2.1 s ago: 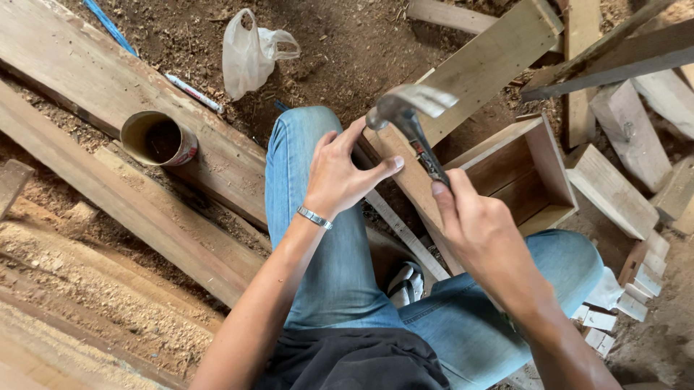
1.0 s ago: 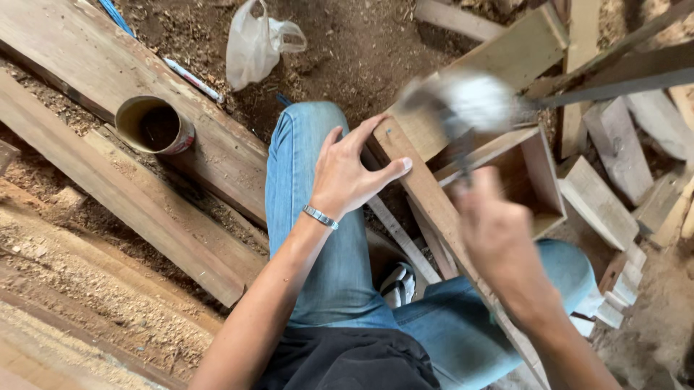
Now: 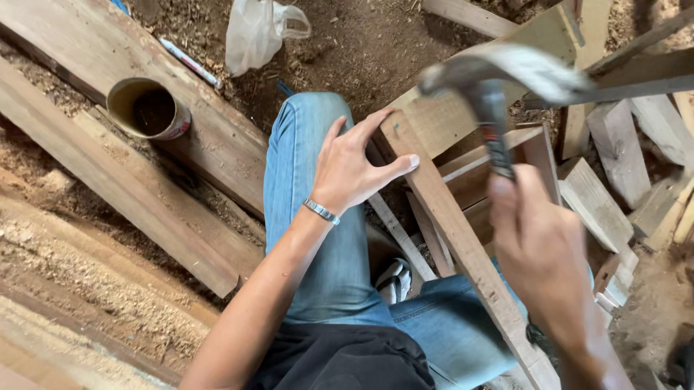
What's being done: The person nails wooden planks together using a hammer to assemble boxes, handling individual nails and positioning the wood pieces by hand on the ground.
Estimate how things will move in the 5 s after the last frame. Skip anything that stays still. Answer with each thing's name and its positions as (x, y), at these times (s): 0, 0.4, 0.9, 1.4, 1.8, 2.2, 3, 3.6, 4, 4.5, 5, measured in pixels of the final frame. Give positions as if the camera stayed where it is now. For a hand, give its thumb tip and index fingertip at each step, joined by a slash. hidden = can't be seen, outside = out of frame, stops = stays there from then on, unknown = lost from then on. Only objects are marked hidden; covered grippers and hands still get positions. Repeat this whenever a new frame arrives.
claw hammer with black and orange grip: (501, 163) (506, 169) (514, 185) (499, 227) (498, 268) (424, 224) (356, 212) (375, 247) (388, 258) (490, 250) (511, 250)
long narrow wooden strip: (479, 265) (480, 267) (477, 264) (468, 248) (479, 259) (537, 297) (500, 281) (505, 286) (513, 289) (547, 295) (483, 258)
left hand: (414, 164)/(391, 110) (414, 165)/(390, 111) (416, 166)/(389, 111) (418, 171)/(393, 111) (436, 197)/(415, 149) (425, 251)/(407, 221) (356, 232)/(328, 225) (371, 270)/(354, 242) (387, 277)/(363, 259) (466, 290)/(477, 254) (428, 169)/(411, 101)
right hand: (505, 190)/(501, 200) (504, 190)/(503, 202) (502, 197)/(512, 182) (506, 227)/(487, 244) (509, 265)/(481, 272) (449, 248)/(478, 214) (446, 252)/(474, 242) (448, 252)/(476, 239) (449, 250)/(475, 243) (457, 264)/(428, 250) (494, 261)/(479, 251)

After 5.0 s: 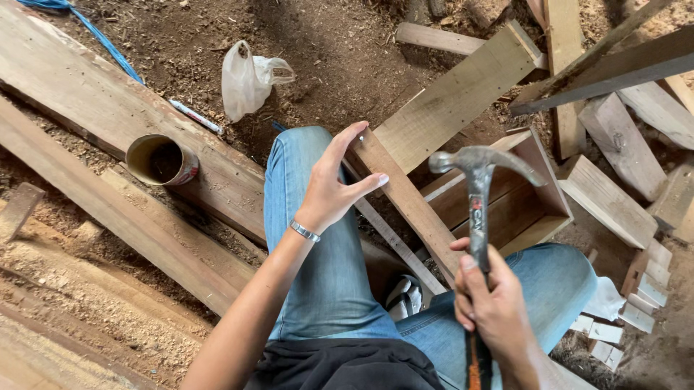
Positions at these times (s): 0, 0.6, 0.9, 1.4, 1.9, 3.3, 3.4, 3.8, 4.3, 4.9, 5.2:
claw hammer with black and orange grip: (478, 249) (461, 251) (451, 252) (448, 246) (447, 244) (450, 234) (455, 230) (459, 205) (430, 193) (443, 177) (422, 184)
long narrow wooden strip: (452, 260) (446, 254) (441, 248) (437, 250) (435, 248) (442, 257) (440, 255) (448, 263) (444, 260) (451, 264) (443, 264)
left hand: (388, 180)/(363, 121) (385, 184)/(363, 128) (386, 185)/(362, 127) (380, 173)/(361, 127) (377, 168)/(359, 131) (378, 168)/(360, 130) (377, 167)/(361, 130) (372, 162)/(358, 129) (374, 165)/(357, 130) stops
right hand: (461, 261)/(450, 253) (445, 257)/(436, 252) (434, 258)/(426, 255) (436, 249)/(426, 252) (432, 248)/(425, 251) (445, 244)/(439, 250) (450, 242)/(443, 248) (452, 215)/(449, 225) (424, 201)/(425, 209) (440, 193)/(445, 208) (419, 201)/(427, 225)

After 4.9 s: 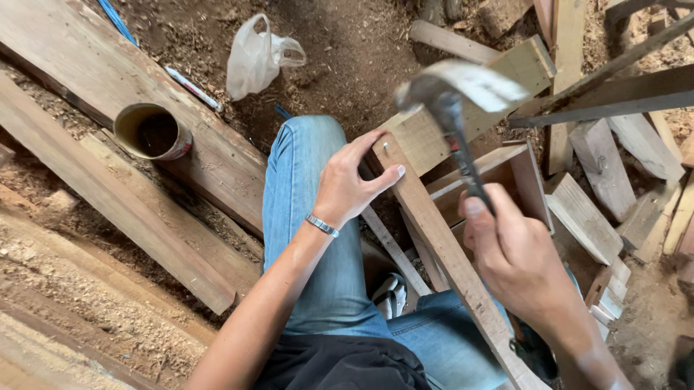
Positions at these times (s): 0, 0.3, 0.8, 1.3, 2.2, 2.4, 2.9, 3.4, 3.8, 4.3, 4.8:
claw hammer with black and orange grip: (477, 193) (450, 197) (495, 196) (435, 202) (463, 202) (431, 208) (426, 201) (450, 204) (475, 242) (464, 241) (524, 250)
long narrow wooden strip: (464, 276) (456, 276) (459, 275) (446, 266) (449, 264) (437, 253) (431, 245) (442, 255) (459, 269) (459, 269) (509, 283)
left hand: (400, 171)/(378, 133) (399, 174)/(378, 133) (394, 169)/(375, 132) (399, 172)/(375, 133) (394, 167)/(373, 129) (397, 169)/(367, 113) (399, 176)/(356, 113) (398, 168)/(364, 112) (390, 158)/(385, 126) (383, 160)/(385, 127) (426, 163)/(459, 116)
right hand: (476, 209)/(474, 223) (448, 214)/(450, 237) (484, 207)/(476, 222) (436, 216)/(443, 234) (461, 216)/(459, 232) (428, 216)/(432, 224) (428, 214)/(427, 233) (450, 210)/(440, 228) (435, 262)/(458, 250) (430, 262)/(458, 248) (500, 272)/(492, 236)

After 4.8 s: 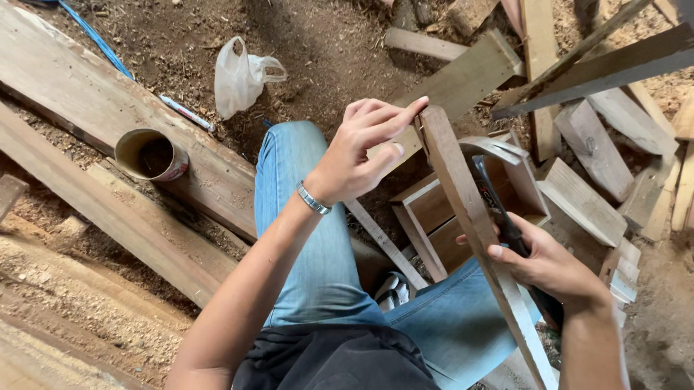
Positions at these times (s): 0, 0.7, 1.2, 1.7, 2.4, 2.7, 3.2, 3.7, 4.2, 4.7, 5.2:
claw hammer with black and orange grip: (507, 230) (491, 226) (482, 227) (462, 225) (463, 218) (454, 219) (446, 223) (460, 236) (476, 241) (482, 233) (431, 188)
long narrow wooden strip: (490, 260) (485, 261) (482, 267) (464, 263) (462, 255) (455, 257) (443, 258) (445, 259) (453, 261) (455, 264) (440, 256)
left hand: (393, 151)/(418, 103) (392, 145)/(401, 116) (393, 156)/(408, 121) (356, 145)/(375, 127) (337, 116)/(340, 108) (340, 102)/(351, 102) (357, 130)/(360, 132) (353, 133)/(356, 122) (378, 179)/(365, 112) (376, 166)/(368, 122) (379, 166)/(344, 109)
right hand: (485, 252)/(477, 220) (477, 249)/(469, 228) (476, 253)/(468, 216) (439, 243)/(448, 236) (438, 230)/(456, 226) (431, 235)/(450, 229) (419, 242)/(446, 225) (448, 244)/(457, 243) (464, 247)/(458, 246) (471, 236)/(467, 244) (426, 196)/(430, 199)

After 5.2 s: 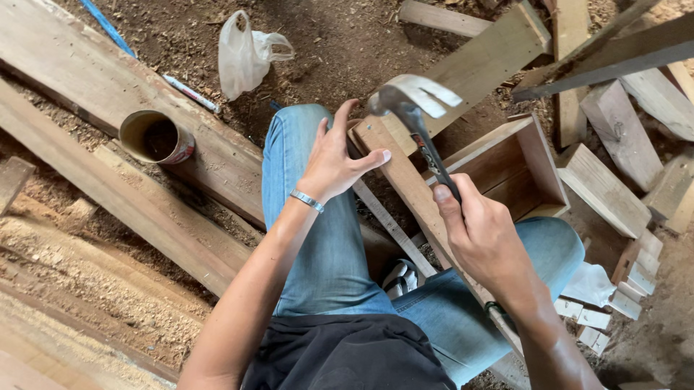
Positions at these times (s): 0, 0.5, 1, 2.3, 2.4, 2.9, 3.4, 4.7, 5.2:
claw hammer with black and orange grip: (445, 182) (453, 173) (419, 173) (443, 177) (422, 183) (423, 179) (431, 177) (481, 183) (480, 175)
long narrow wooden strip: (452, 251) (452, 251) (450, 259) (455, 258) (454, 261) (456, 270) (463, 270) (463, 263) (469, 260)
left hand: (390, 158)/(355, 99) (389, 161)/(354, 108) (407, 212)/(395, 189) (457, 207)/(462, 220) (457, 217)/(458, 226) (456, 231)/(454, 227) (454, 248)/(449, 244) (452, 252)/(439, 247) (459, 247)/(448, 247)
right hand: (438, 190)/(442, 193) (448, 184)/(449, 192) (417, 185)/(426, 181) (437, 189)/(441, 201) (425, 190)/(431, 198) (422, 183)/(428, 192) (428, 187)/(438, 197) (466, 191)/(473, 205) (464, 185)/(466, 202)

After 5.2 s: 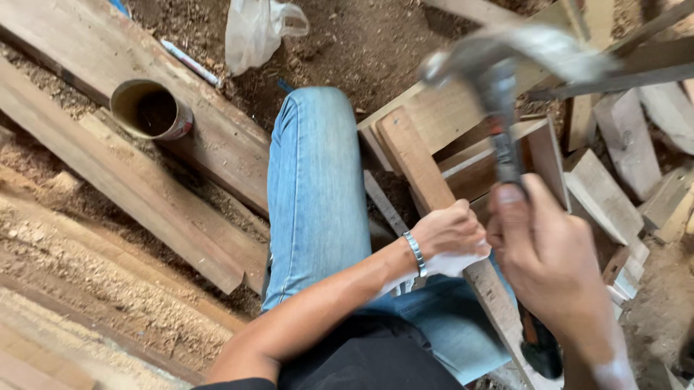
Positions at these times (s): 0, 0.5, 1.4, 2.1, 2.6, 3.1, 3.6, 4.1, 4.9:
claw hammer with black and orange grip: (512, 186) (468, 189) (539, 231) (509, 253) (574, 267) (570, 179) (568, 139) (467, 214) (470, 234)
long narrow wooden strip: (475, 265) (463, 263) (482, 258) (473, 246) (478, 263) (583, 213) (519, 230) (448, 232) (481, 237)
left hand: (465, 251)/(453, 250) (454, 232)/(457, 229) (466, 276)/(469, 249) (468, 271)/(471, 250) (458, 272)/(454, 248) (582, 206)/(562, 198) (507, 234)/(491, 229) (436, 237)/(431, 220) (428, 244)/(424, 222)
right hand: (495, 197)/(492, 213) (466, 193)/(458, 214) (539, 231)/(514, 244) (509, 257)/(488, 264) (566, 279)/(544, 276) (537, 256)/(527, 263) (491, 220)/(485, 230) (469, 213)/(463, 224) (469, 223)/(461, 245)

